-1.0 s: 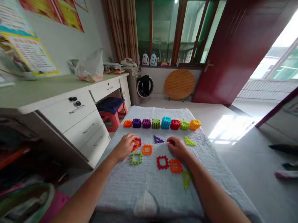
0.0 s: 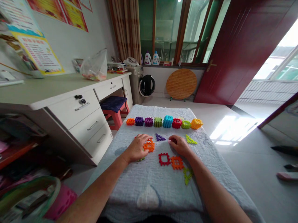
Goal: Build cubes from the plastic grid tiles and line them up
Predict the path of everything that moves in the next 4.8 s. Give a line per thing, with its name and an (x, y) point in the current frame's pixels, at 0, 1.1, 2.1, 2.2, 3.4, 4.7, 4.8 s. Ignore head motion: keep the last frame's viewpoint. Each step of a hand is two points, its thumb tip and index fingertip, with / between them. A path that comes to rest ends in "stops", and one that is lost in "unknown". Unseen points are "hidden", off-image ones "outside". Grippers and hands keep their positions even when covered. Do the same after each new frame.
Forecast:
orange square grid tile: (148, 146) (152, 158) (152, 158) (152, 158) (155, 161) (152, 148) (152, 147)
orange square grid tile: (177, 162) (177, 162) (177, 162) (177, 162) (153, 157) (151, 147) (152, 146)
left hand: (147, 149)/(153, 139) (150, 147)/(154, 143) (167, 165)/(170, 157) (175, 171)/(176, 161) (153, 165)/(157, 155) (148, 152)/(151, 146) (149, 152)/(152, 146)

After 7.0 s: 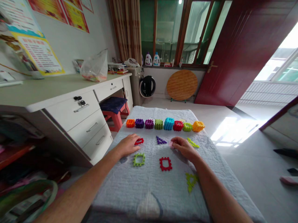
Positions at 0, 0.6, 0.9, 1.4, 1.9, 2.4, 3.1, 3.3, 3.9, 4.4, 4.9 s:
red square frame tile: (139, 141) (171, 145) (170, 145) (177, 138) (179, 122) hidden hidden hidden hidden hidden hidden
red square frame tile: (165, 164) (165, 164) (165, 164) (165, 164) (165, 164) (166, 161) (176, 134) (182, 121) hidden hidden hidden
left hand: (139, 147)/(141, 142) (170, 147)/(172, 142) (149, 140)/(151, 134) (139, 142)/(141, 139) (140, 142)/(141, 140) (139, 142)/(141, 140) (140, 142)/(141, 140) (139, 142)/(141, 140) (140, 142)/(141, 141) (140, 143)/(141, 141) (138, 146)/(140, 144)
right hand: (172, 145)/(171, 142) (177, 142)/(174, 138) (172, 150)/(169, 140) (177, 143)/(175, 135) (181, 125)/(178, 120) (167, 166)/(163, 155) (176, 141)/(174, 133) (182, 125)/(180, 119) (181, 125)/(180, 116) (166, 150)/(161, 144) (144, 164)/(146, 150)

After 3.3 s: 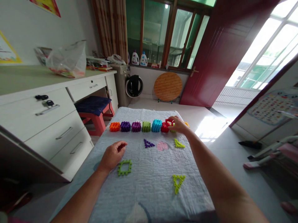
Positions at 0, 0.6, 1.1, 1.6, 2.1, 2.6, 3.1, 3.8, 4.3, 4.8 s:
green square frame tile: (124, 167) (124, 167) (124, 167) (124, 167) (143, 157) (151, 139) (147, 122) hidden hidden hidden
lime triangle tile: (178, 182) (178, 182) (178, 182) (178, 182) (178, 182) (178, 182) (178, 182) (178, 182) (170, 148) (169, 149)
right hand: (169, 127)/(168, 121) (169, 126)/(168, 117) (155, 153)/(150, 148) (131, 172)/(133, 156) (147, 165)/(141, 154) (153, 144)/(149, 135) (149, 126)/(145, 121) (180, 177)/(174, 167) (173, 151)/(172, 150) (180, 146)/(178, 143)

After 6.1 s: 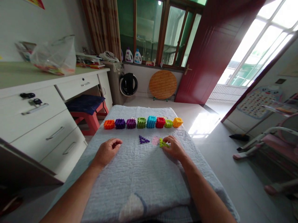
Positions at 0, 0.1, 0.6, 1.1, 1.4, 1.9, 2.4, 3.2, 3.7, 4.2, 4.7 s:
lime triangle tile: (163, 144) (163, 144) (163, 144) (163, 143) (168, 136) (169, 122) hidden hidden hidden hidden hidden
lime triangle tile: (163, 142) (163, 143) (163, 142) (163, 143) (168, 135) (169, 121) hidden hidden hidden hidden hidden
purple triangle tile: (143, 140) (143, 140) (143, 140) (143, 140) (143, 140) (143, 140) (143, 140) (134, 126) (124, 119) (117, 120) hidden
right hand: (164, 146)/(163, 143) (164, 148)/(163, 144) (165, 147)/(164, 140) (168, 146)/(168, 147) (173, 139)/(173, 140) (172, 124)/(171, 125) (157, 133)/(157, 134) (134, 128)/(134, 128) (127, 123)/(127, 123) (121, 123)/(121, 123) (153, 142)/(150, 142)

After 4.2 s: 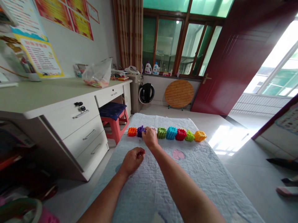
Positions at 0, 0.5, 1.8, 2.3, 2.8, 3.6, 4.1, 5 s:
stack of orange tiles: (132, 132) (132, 132) (135, 131) (136, 133) (158, 142) (181, 143) stops
stack of dark violet tiles: (141, 132) (141, 132) (141, 132) (141, 132) (141, 132) (142, 133) (158, 141) (161, 146)
left hand: (142, 156)/(145, 154) (143, 153)/(144, 152) (133, 138)/(135, 124) (131, 139)/(134, 135) (154, 149)/(156, 135) (142, 138)/(145, 128) (159, 146)/(159, 129) (167, 154)/(164, 135)
right hand: (144, 132)/(144, 132) (175, 156)/(172, 155) unknown

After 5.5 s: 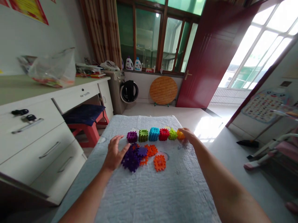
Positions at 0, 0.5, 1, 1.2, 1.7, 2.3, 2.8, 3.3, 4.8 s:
stack of plum purple tiles: (132, 136) (133, 136) (138, 148) (148, 152) (143, 176) stops
stack of light blue tiles: (154, 134) (154, 134) (154, 134) (154, 134) (154, 134) (156, 138) (142, 146) (134, 152) (134, 152)
stack of red tiles: (164, 134) (164, 134) (164, 134) (164, 134) (164, 134) (164, 136) (151, 150) (148, 156) (148, 156)
stack of lime tiles: (172, 134) (172, 134) (172, 134) (172, 134) (172, 134) (170, 135) (160, 148) (158, 161) (154, 154)
stack of yellow tiles: (181, 134) (179, 139) (177, 145) (161, 146) (162, 169) stops
left hand: (128, 145)/(124, 136) (134, 143)/(136, 132) (138, 151)/(140, 140) (144, 154)/(149, 138) (156, 147)/(151, 127) (155, 146)/(157, 133) (143, 151)/(140, 132) (142, 176)/(132, 150) outside/(180, 188)

